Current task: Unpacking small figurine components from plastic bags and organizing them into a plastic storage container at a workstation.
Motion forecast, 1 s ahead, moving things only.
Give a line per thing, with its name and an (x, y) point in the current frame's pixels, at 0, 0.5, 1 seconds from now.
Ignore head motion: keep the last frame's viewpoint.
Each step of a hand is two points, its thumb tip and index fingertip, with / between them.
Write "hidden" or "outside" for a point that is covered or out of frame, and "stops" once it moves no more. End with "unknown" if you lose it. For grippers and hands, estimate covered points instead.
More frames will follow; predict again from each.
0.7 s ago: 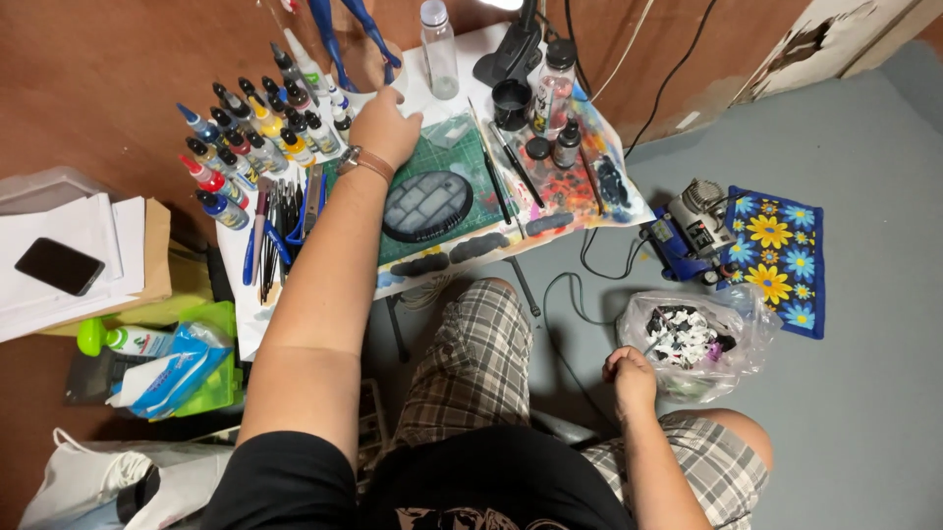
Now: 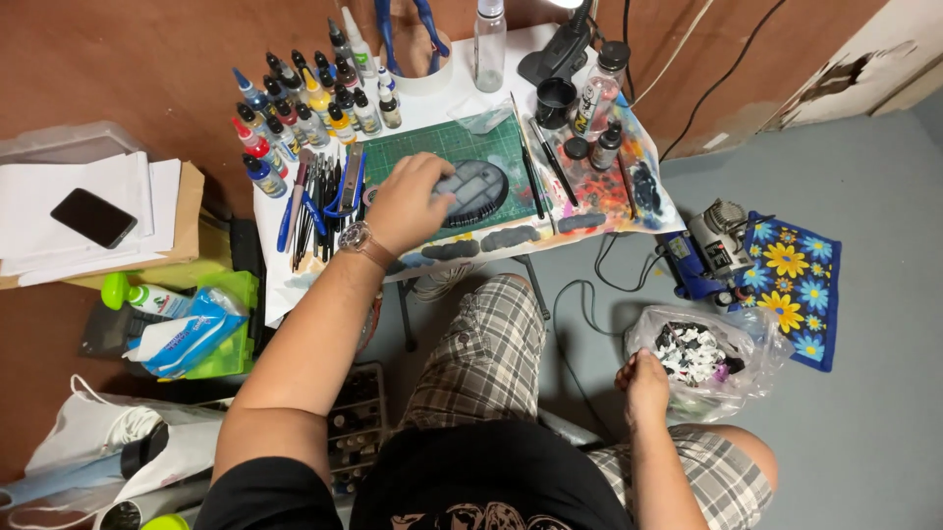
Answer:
left hand: (450, 198)/(451, 176) (479, 237)/(460, 156) (478, 225)/(461, 158)
right hand: (642, 355)/(630, 362) (625, 364)/(624, 360) (607, 353)/(604, 351)

